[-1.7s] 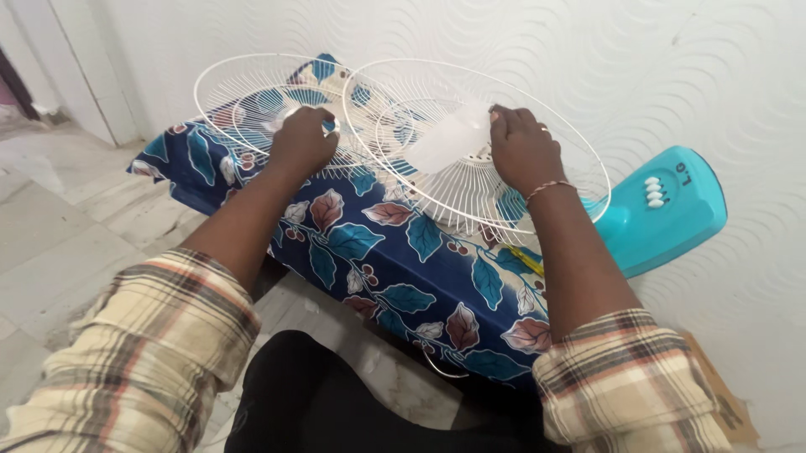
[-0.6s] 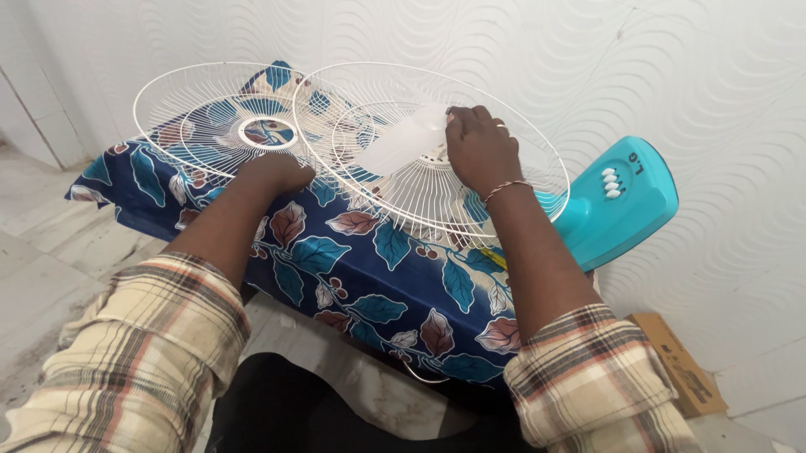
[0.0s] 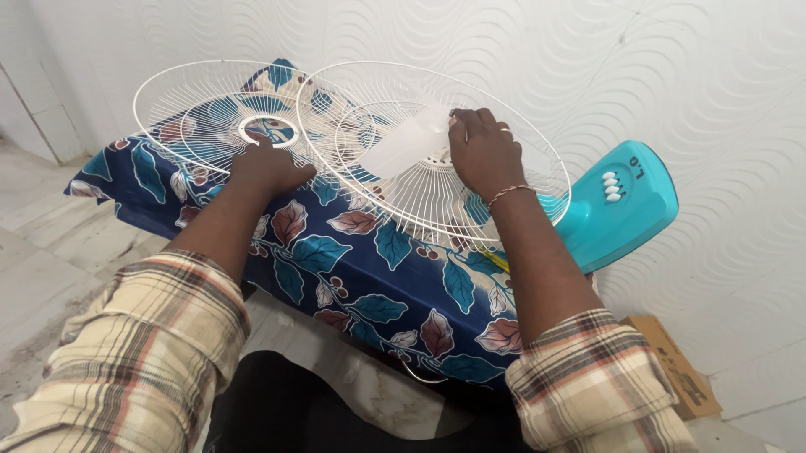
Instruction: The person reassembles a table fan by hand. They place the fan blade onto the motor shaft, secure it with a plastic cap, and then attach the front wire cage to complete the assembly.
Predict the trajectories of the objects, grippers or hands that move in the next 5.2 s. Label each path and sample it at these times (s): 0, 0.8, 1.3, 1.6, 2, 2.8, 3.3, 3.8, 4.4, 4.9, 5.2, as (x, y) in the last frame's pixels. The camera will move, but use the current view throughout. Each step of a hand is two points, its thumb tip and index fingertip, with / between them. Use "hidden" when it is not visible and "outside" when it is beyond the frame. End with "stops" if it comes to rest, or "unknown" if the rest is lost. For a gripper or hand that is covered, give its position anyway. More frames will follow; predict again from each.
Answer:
white plastic blade cap: hidden hidden hidden hidden hidden (255, 125) (228, 106) (331, 7) (465, 106) (454, 109) (454, 112)
left hand: (311, 172)/(284, 166) (286, 170)/(286, 162) (308, 165)/(290, 164) (306, 168)/(291, 170) (299, 168)/(285, 171) (287, 153)/(283, 151) (221, 105)/(216, 104) outside (472, 104)/(456, 99) (459, 109)/(446, 97) (462, 118)/(452, 100)
right hand: (454, 125)/(455, 117) (452, 127)/(455, 116) (452, 128)/(456, 117) (452, 127)/(456, 117) (451, 128)/(455, 118) (450, 128)/(453, 117) (449, 128)/(453, 116) (450, 128)/(453, 118) (449, 124)/(459, 122) (458, 119)/(461, 124) (469, 107)/(490, 113)

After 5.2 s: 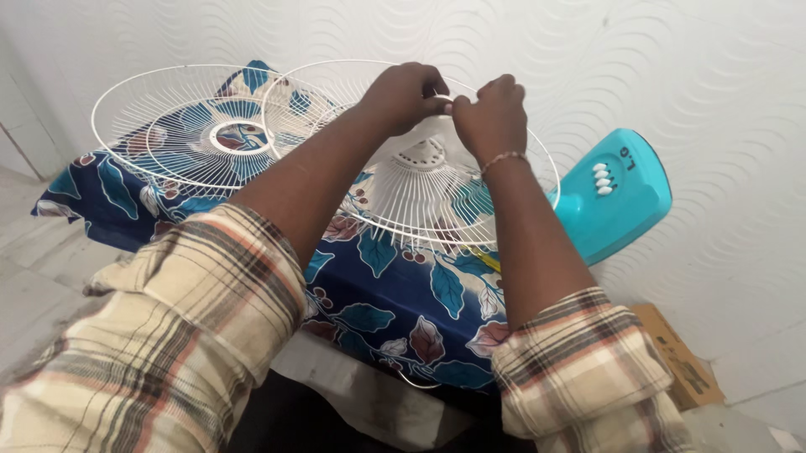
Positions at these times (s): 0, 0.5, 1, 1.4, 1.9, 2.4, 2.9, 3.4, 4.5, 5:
white plastic blade cap: (442, 104) (446, 110) (450, 117) (455, 107) (470, 98) (453, 97) (438, 101) (431, 100) stops
left hand: (451, 110)/(439, 91) (454, 115)/(454, 97) (449, 133)/(452, 98) (451, 121)/(452, 92) (446, 131)/(445, 97) (448, 129)/(440, 95) (445, 130)/(437, 78) (435, 123)/(433, 88) (427, 120)/(431, 77) (422, 124)/(428, 85)
right hand: (458, 98)/(479, 104) (453, 101)/(455, 108) (465, 108)/(462, 108) (467, 101)/(464, 106) (493, 86)/(472, 96) (463, 96)/(460, 79) (438, 98)/(441, 89) (436, 108)/(438, 87) (433, 106)/(430, 83) (433, 106)/(438, 84)

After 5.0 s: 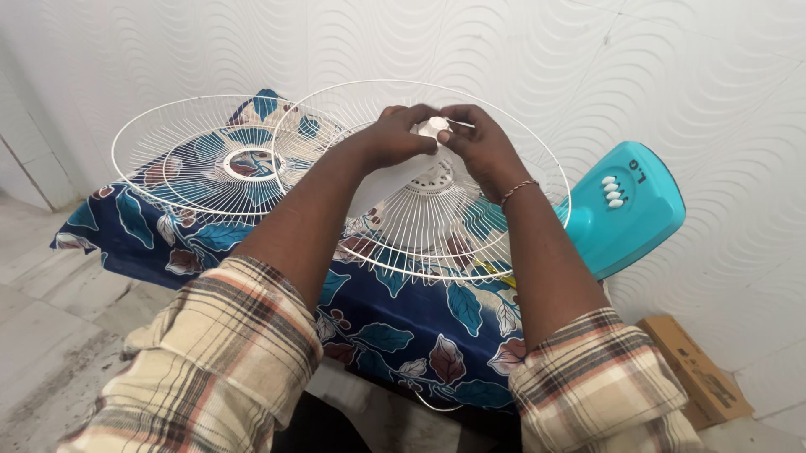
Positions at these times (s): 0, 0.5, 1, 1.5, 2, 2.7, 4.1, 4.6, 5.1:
left hand: (429, 152)/(433, 114) (440, 147)/(421, 116) (447, 152)/(438, 114) (445, 151)/(425, 111) (444, 153)/(420, 116) (444, 154)/(422, 117) (447, 154)/(429, 115) (449, 165)/(429, 110) (449, 163)/(425, 101)

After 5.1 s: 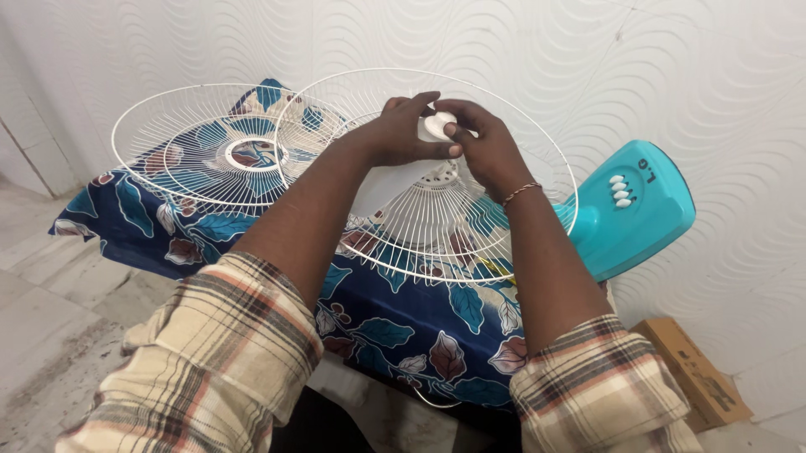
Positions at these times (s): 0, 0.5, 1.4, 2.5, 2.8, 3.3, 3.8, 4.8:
left hand: (457, 160)/(433, 95) (455, 159)/(428, 109) (460, 159)/(433, 106) (458, 158)/(437, 110) (459, 161)/(444, 99) (452, 157)/(437, 78) (451, 154)/(437, 81) (454, 156)/(446, 92)
right hand: (445, 129)/(439, 107) (458, 130)/(470, 95) (458, 127)/(463, 105) (448, 123)/(460, 112) stops

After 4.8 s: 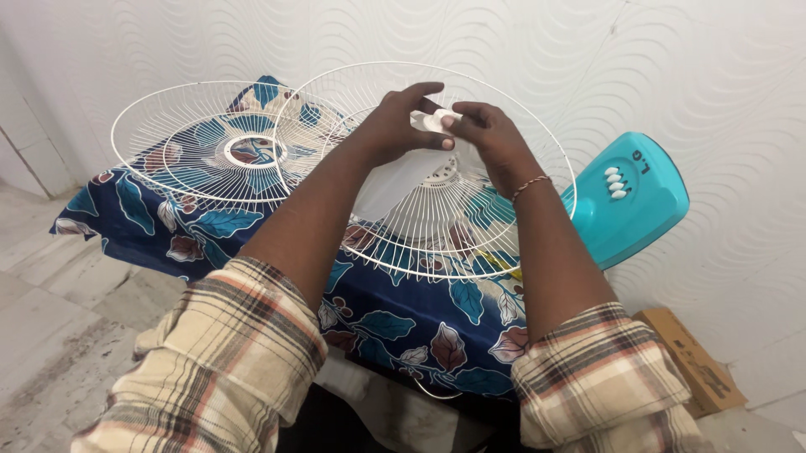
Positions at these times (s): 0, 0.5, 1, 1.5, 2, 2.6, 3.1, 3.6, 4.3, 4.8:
left hand: (449, 151)/(440, 87) (451, 148)/(438, 71) (449, 150)/(439, 78) (448, 150)/(438, 84) (448, 149)/(439, 79) (447, 150)/(431, 64) (446, 149)/(432, 69) (448, 147)/(431, 69) (448, 152)/(424, 62) (446, 151)/(411, 69)

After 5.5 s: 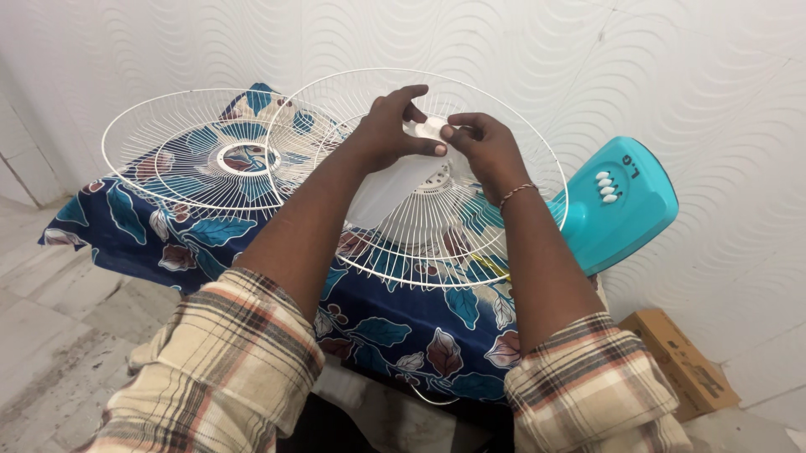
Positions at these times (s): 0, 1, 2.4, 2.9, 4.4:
left hand: (442, 158)/(424, 87) (441, 158)/(426, 95) (440, 156)/(428, 93) (442, 154)/(436, 94) (422, 141)/(415, 89)
right hand: (444, 132)/(449, 124) (444, 131)/(450, 119) (430, 131)/(446, 123) stops

